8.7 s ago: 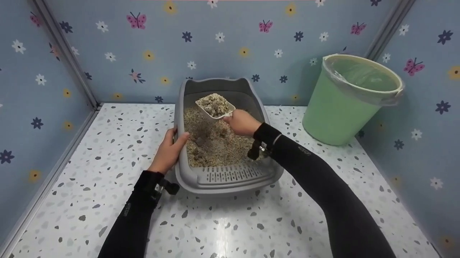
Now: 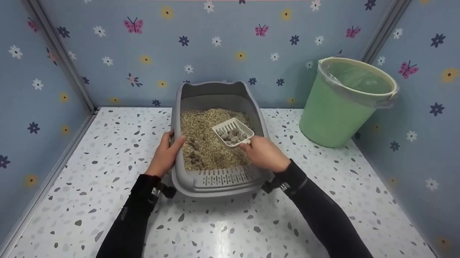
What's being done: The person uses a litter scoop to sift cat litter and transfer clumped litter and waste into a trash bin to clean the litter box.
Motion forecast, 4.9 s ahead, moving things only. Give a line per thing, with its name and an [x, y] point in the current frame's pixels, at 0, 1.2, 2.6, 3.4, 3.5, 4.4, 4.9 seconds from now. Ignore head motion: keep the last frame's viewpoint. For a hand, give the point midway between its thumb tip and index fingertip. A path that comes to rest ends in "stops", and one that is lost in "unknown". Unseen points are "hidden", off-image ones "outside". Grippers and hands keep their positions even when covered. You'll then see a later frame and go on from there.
white slotted litter scoop: hidden [246, 113] [338, 61] [350, 71] [350, 71] [352, 71] [347, 69]
bunch of gray litter clumps: hidden [247, 116] [340, 62] [350, 74] [351, 74] hidden hidden

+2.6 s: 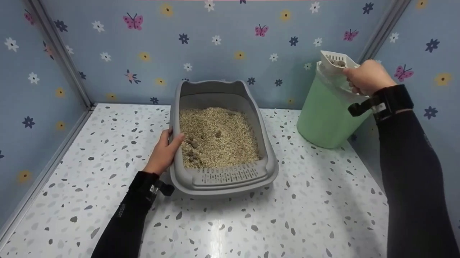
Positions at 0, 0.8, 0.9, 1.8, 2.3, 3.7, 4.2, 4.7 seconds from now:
white slotted litter scoop: [337, 63] [348, 73] [348, 73] [349, 73] [345, 71] [227, 105] [227, 103] [227, 111]
bunch of gray litter clumps: [339, 64] [348, 76] [348, 76] hidden hidden hidden hidden hidden
right hand: [339, 74] [350, 84] [351, 85] [360, 84] [360, 84] [240, 108] [229, 111] [230, 121]

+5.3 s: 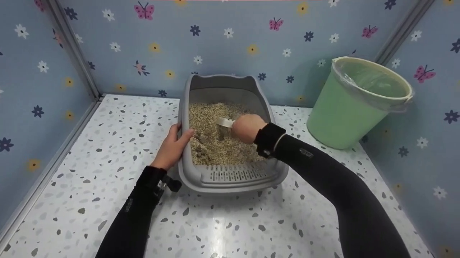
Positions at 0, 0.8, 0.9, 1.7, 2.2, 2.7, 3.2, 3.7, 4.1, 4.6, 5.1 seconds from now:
white slotted litter scoop: [224, 125] [234, 108] [237, 110] [233, 107] [239, 115] [227, 124] [242, 121] [242, 121] [237, 127] [238, 123] [242, 138]
right hand: [238, 127] [243, 110] [245, 109] [244, 105] [247, 109] [235, 111] [242, 105] [246, 112] [241, 111] [244, 107] [251, 117]

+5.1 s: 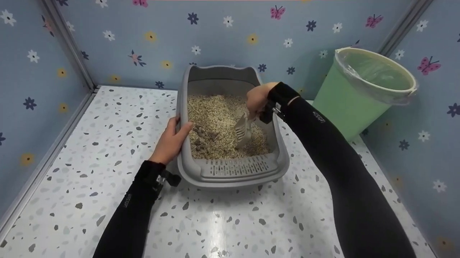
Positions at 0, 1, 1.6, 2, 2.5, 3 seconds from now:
white slotted litter scoop: [242, 132] [208, 133] [206, 134] [204, 130] [207, 123] [215, 100]
bunch of gray litter clumps: hidden hidden hidden [203, 130] [208, 125] [219, 105]
right hand: [251, 110] [217, 126] [217, 128] [217, 126] [220, 122] [232, 107]

